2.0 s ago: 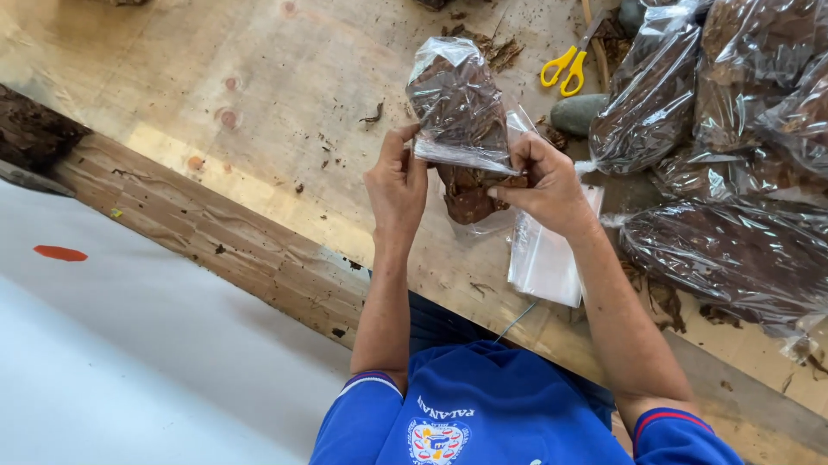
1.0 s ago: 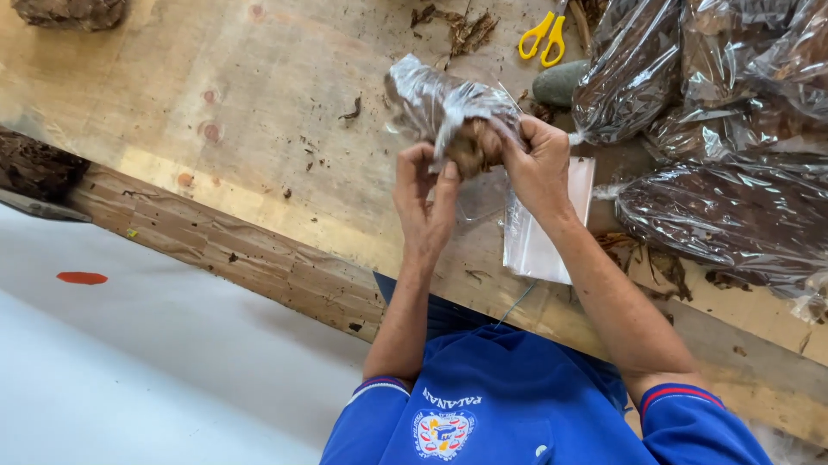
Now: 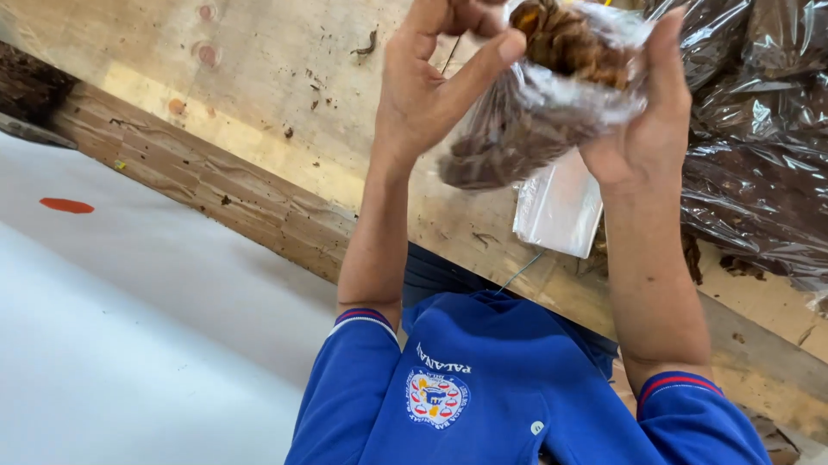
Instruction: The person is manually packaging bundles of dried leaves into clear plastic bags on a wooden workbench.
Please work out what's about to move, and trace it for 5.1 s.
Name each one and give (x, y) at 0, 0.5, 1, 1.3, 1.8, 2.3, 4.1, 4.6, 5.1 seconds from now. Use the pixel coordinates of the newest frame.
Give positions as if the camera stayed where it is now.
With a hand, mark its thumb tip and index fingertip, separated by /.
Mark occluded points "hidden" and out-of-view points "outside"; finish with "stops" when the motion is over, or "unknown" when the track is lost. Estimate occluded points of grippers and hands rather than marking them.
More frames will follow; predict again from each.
bundle of dried brown leaves: (541, 97) (530, 122) (598, 138) (586, 184) (482, 169) (449, 145) (466, 130) (449, 137) (477, 135)
clear plastic bag: (541, 106) (539, 119) (617, 126) (595, 166) (467, 168) (429, 149) (452, 129) (440, 136) (459, 135)
left hand: (505, 47)/(496, 1) (531, 128)/(517, 38) (611, 203)/(594, 186) (595, 253)/(574, 133) (363, 155)/(363, 169) (320, 150)/(324, 156) (436, 97)/(429, 95) (374, 168)/(354, 108) (307, 106)/(301, 94)
right hand: (666, 19)/(604, 9) (635, 41)/(613, 45) unknown

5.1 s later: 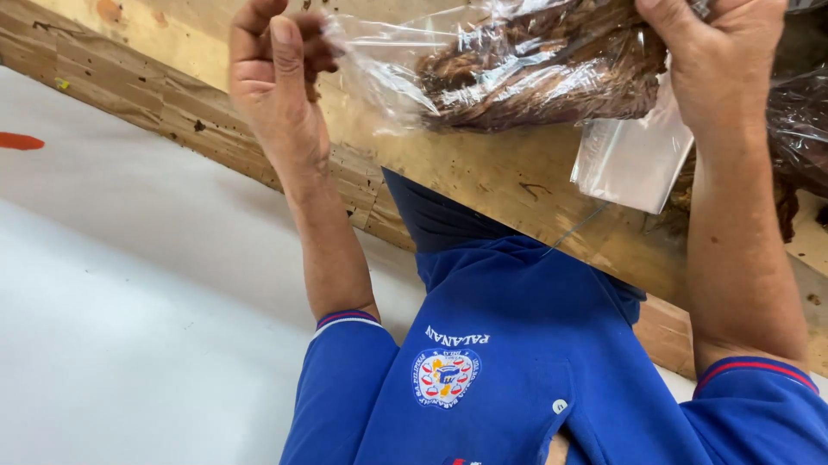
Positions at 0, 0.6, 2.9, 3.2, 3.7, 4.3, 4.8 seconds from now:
bundle of dried brown leaves: (543, 71) (532, 121) (488, 53) (496, 47) (683, 128) (685, 89) (637, 155)
clear plastic bag: (517, 71) (513, 122) (478, 55) (481, 47) (700, 110) (698, 50) (654, 145)
left hand: (303, 29)/(292, 8) (376, 166)/(360, 151) (373, 64)/(361, 79) (360, 35)/(348, 47) outside outside outside

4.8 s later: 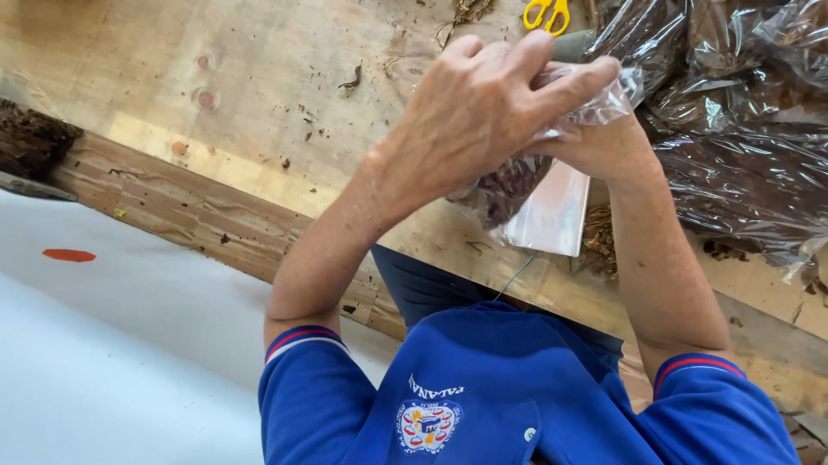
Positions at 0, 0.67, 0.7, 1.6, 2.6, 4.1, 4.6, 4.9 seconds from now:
bundle of dried brown leaves: (507, 178) (480, 176) (479, 178) (483, 149) (491, 156) (533, 231) (537, 234) (514, 203)
clear plastic bag: (515, 171) (497, 160) (495, 162) (501, 140) (506, 149) (538, 217) (536, 224) (513, 176)
left hand: (550, 83)/(606, 59) (494, 144)/(529, 85) (499, 133)/(521, 90) (525, 172)/(494, 100) (526, 179)/(495, 110) (525, 206)/(559, 69) (554, 96)/(551, 78) (524, 2)/(508, 31)
right hand: (500, 140)/(508, 108) (522, 98)/(491, 101) (525, 95)/(495, 97) (558, 90)/(534, 100) (569, 94)/(543, 104) (552, 118)/(538, 172) (493, 148)/(509, 151) (499, 126)/(497, 127)

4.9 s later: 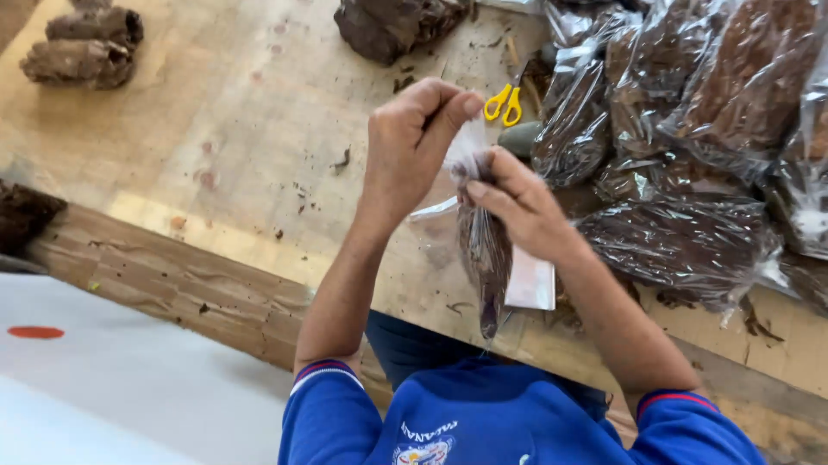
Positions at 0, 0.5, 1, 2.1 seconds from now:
bundle of dried brown leaves: (484, 248) (491, 144) (526, 305) (470, 197)
clear plastic bag: (481, 226) (488, 134) (529, 286) (483, 180)
left hand: (477, 101)/(468, 118) (455, 117)/(460, 113) (542, 185)/(552, 184) (483, 175)/(480, 165)
right hand: (468, 186)/(466, 187) (520, 87)/(529, 84) (578, 227)/(560, 211) (496, 166)/(495, 152)

